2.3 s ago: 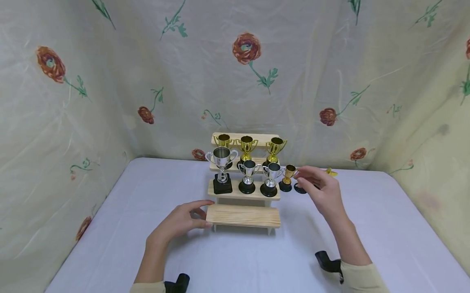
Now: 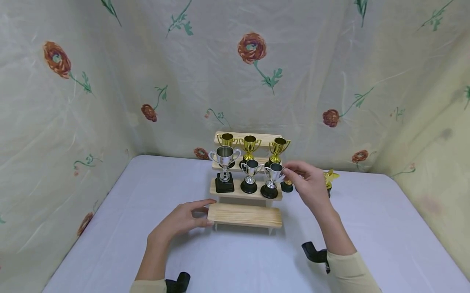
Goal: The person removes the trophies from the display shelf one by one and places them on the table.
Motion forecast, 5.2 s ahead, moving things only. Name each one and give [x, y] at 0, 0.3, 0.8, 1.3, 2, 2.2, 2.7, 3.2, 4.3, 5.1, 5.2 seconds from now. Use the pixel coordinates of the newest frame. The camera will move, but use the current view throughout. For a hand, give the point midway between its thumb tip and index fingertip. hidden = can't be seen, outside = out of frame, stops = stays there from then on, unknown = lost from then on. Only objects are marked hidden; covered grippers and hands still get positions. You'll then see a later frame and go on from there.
small silver trophy with round black base: [272, 181] [275, 180] [282, 180] [289, 179] [296, 180] [296, 181] [296, 186] [293, 187] [290, 190] stops
right hand: [288, 167] [292, 167] [298, 168] [306, 167] [312, 168] [311, 169] [308, 173] [308, 175] [305, 179] stops

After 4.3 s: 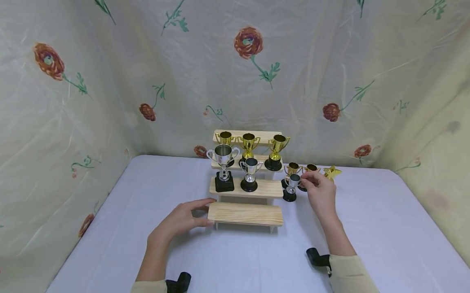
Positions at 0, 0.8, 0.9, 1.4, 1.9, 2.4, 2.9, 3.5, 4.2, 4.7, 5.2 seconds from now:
right hand: [306, 176] [305, 176] [305, 176] [307, 173] [311, 172] [313, 172] [306, 172] [298, 172] [290, 173] [284, 171] [277, 170]

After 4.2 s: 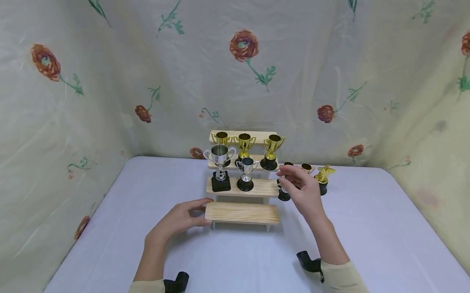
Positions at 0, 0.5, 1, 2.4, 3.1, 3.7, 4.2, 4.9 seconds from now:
small silver trophy with round black base: [246, 174] [246, 174] [246, 174] [246, 175] [248, 177] [258, 176] [265, 176] [277, 174]
right hand: [285, 172] [280, 171] [273, 169] [264, 165] [266, 166] [276, 164] [282, 162] [295, 161]

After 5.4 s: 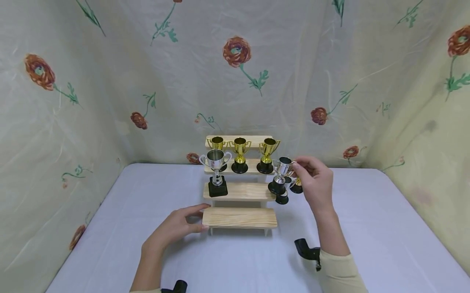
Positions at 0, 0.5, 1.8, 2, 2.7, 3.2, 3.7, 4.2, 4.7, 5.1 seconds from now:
small silver trophy with round black base: [281, 175] [284, 176] [296, 177] [298, 178] [301, 179] [303, 181] [301, 184] [300, 187] [300, 190] [300, 191]
right hand: [298, 161] [300, 162] [312, 163] [314, 164] [316, 166] [317, 168] [315, 172] [313, 174] stops

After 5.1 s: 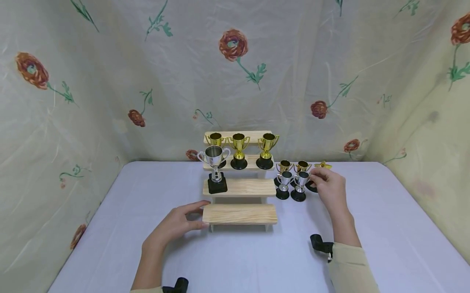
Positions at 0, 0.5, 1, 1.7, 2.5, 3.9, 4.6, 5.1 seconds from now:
right hand: [314, 173] [315, 173] [315, 173] [315, 172] [317, 167] [295, 168] [284, 169] [275, 169]

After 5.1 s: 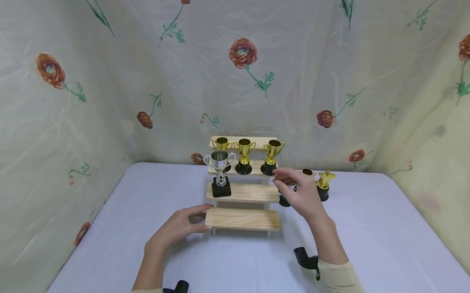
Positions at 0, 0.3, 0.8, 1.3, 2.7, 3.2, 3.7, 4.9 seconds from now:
right hand: [280, 175] [276, 175] [270, 172] [262, 168] [244, 159] stops

